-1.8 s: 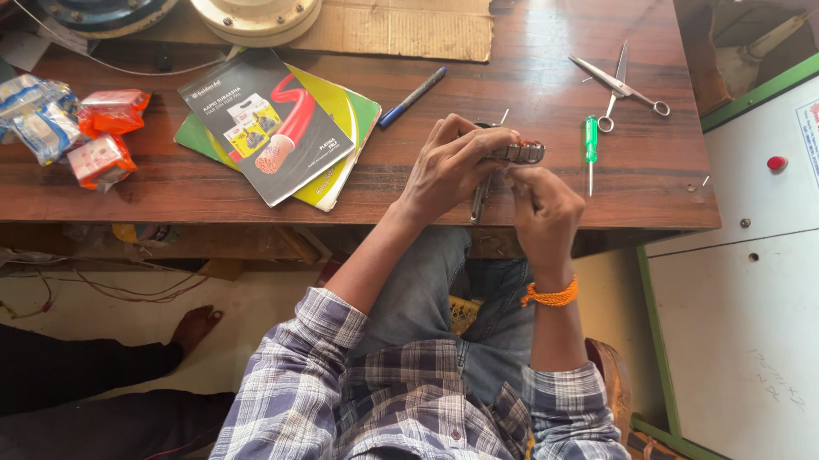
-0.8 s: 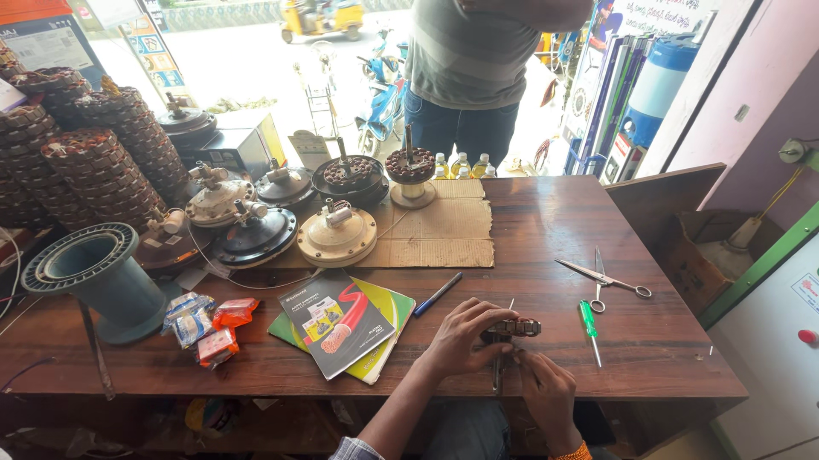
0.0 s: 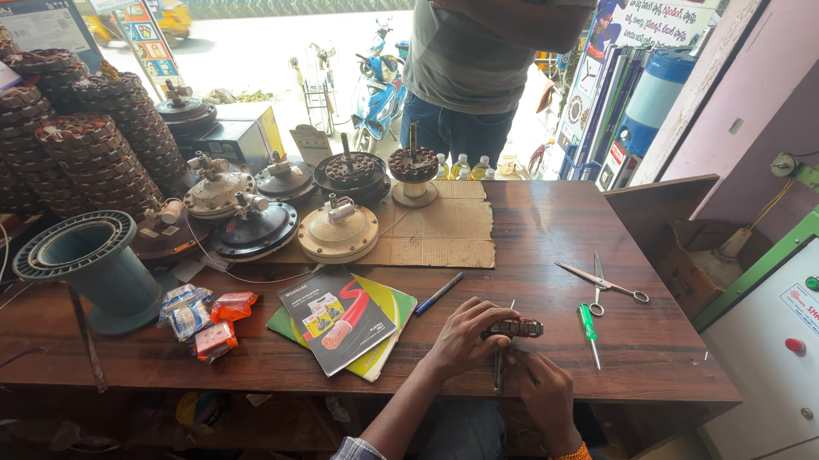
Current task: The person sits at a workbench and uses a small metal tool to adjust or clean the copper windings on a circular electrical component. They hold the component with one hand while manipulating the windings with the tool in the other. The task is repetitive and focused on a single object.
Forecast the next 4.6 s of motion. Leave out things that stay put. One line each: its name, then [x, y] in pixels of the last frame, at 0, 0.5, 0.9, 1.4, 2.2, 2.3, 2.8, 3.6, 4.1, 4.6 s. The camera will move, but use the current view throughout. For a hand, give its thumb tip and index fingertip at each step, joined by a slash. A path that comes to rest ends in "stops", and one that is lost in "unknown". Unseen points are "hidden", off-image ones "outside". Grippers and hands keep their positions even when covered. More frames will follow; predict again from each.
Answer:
left hand: [518, 342]/[518, 312] [517, 344]/[518, 312] [514, 343]/[516, 313] [513, 343]/[515, 314] [510, 343]/[515, 314] [509, 343]/[515, 316] [501, 356]/[517, 329] [518, 358]/[513, 353] [507, 341]/[507, 347] [526, 352]/[521, 301]
right hand: [516, 358]/[513, 348] [515, 356]/[512, 347] [516, 355]/[513, 344] [520, 357]/[510, 336] [530, 358]/[536, 337] [532, 357]/[533, 337] [533, 378]/[521, 360] [536, 347]/[541, 343] [516, 311]/[517, 308] [550, 331]/[554, 330]

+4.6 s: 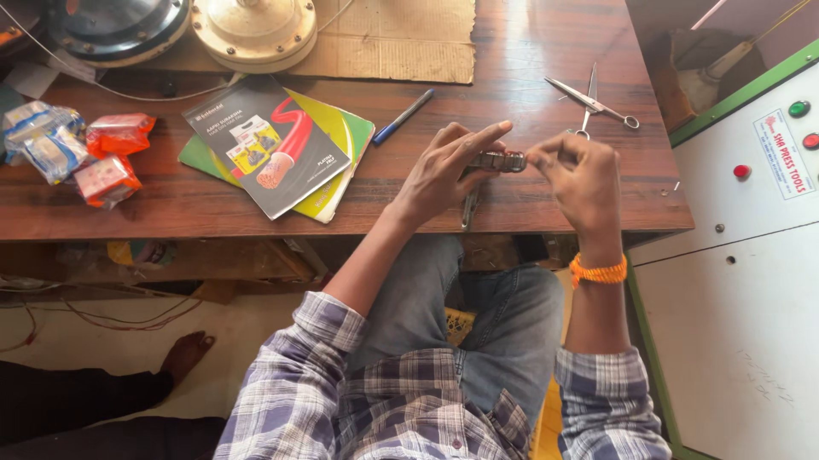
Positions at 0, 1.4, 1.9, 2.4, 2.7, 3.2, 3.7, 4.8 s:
left hand: [501, 177]/[508, 115] [480, 173]/[474, 182] [499, 181]/[510, 137] [490, 178]/[498, 146] [491, 177]/[498, 155] [479, 189]/[481, 182] [479, 172]/[477, 180] [486, 179]/[499, 142]
right hand: [530, 153]/[535, 152] [491, 139]/[494, 135] [520, 138]/[524, 136] [512, 168]/[517, 165] [500, 181]/[503, 176] [502, 211]/[502, 206] [492, 133]/[495, 130] [493, 199]/[496, 195]

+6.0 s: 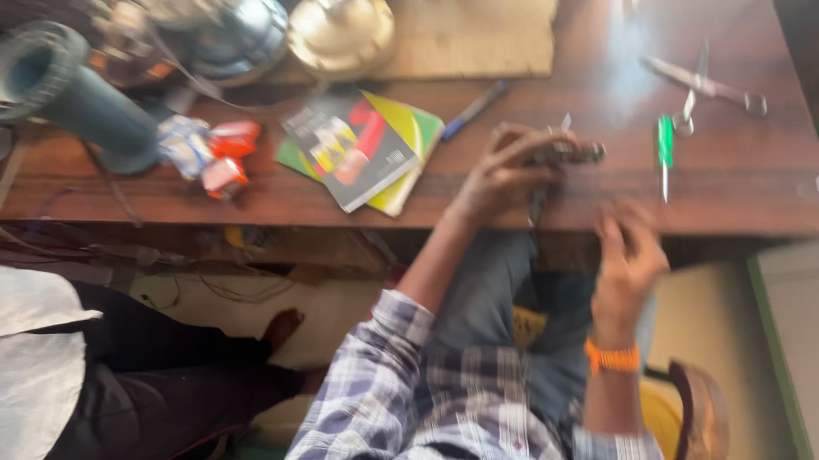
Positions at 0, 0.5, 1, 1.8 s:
circular stator with copper windings: [561, 153] [561, 157] [544, 153] [563, 156]
left hand: [540, 190]/[560, 176] [541, 182]/[552, 176] [555, 182]/[554, 172] [580, 175]/[573, 101]
right hand: [607, 226]/[607, 214] [570, 207]/[571, 205] [565, 127]/[568, 124] [600, 147]/[609, 145]

